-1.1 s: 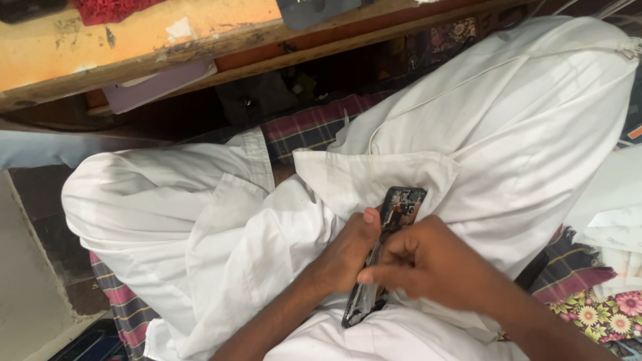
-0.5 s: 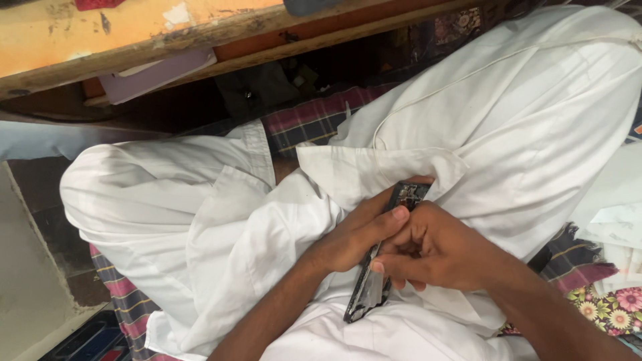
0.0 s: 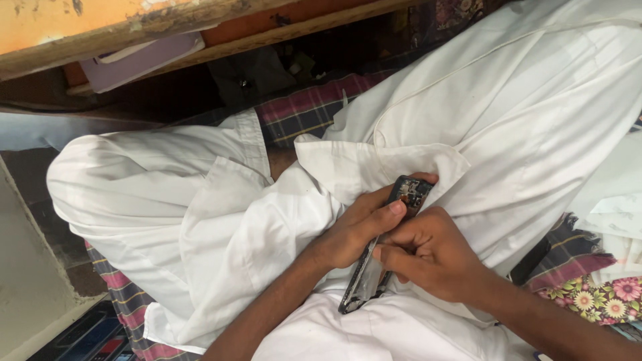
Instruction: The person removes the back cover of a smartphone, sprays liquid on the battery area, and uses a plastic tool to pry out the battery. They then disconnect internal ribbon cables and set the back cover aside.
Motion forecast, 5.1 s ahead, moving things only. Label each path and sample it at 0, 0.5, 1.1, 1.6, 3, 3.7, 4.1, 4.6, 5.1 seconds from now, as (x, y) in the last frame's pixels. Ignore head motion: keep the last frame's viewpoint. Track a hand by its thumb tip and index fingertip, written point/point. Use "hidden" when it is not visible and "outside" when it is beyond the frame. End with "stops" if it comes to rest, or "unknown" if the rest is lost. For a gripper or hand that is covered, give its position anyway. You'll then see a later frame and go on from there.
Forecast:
smartphone with exposed internals: (384, 243) (385, 244) (384, 236) (383, 238) (389, 269) (379, 261) (382, 260) (385, 264) (383, 251)
left hand: (400, 203)/(429, 181) (399, 204)/(431, 184) (385, 186)/(420, 166) (375, 182)/(413, 163) (415, 245)/(429, 205) (360, 206)/(406, 186) (371, 209)/(420, 184) (399, 220)/(425, 195) (376, 202)/(412, 172)
right hand: (379, 253)/(395, 274) (382, 252)/(404, 273) (361, 283)/(393, 278) (362, 286)/(395, 293) (376, 303)/(412, 319) (369, 287)/(386, 278) (374, 282)/(387, 282) (382, 276)/(396, 293) (388, 266)/(401, 274)

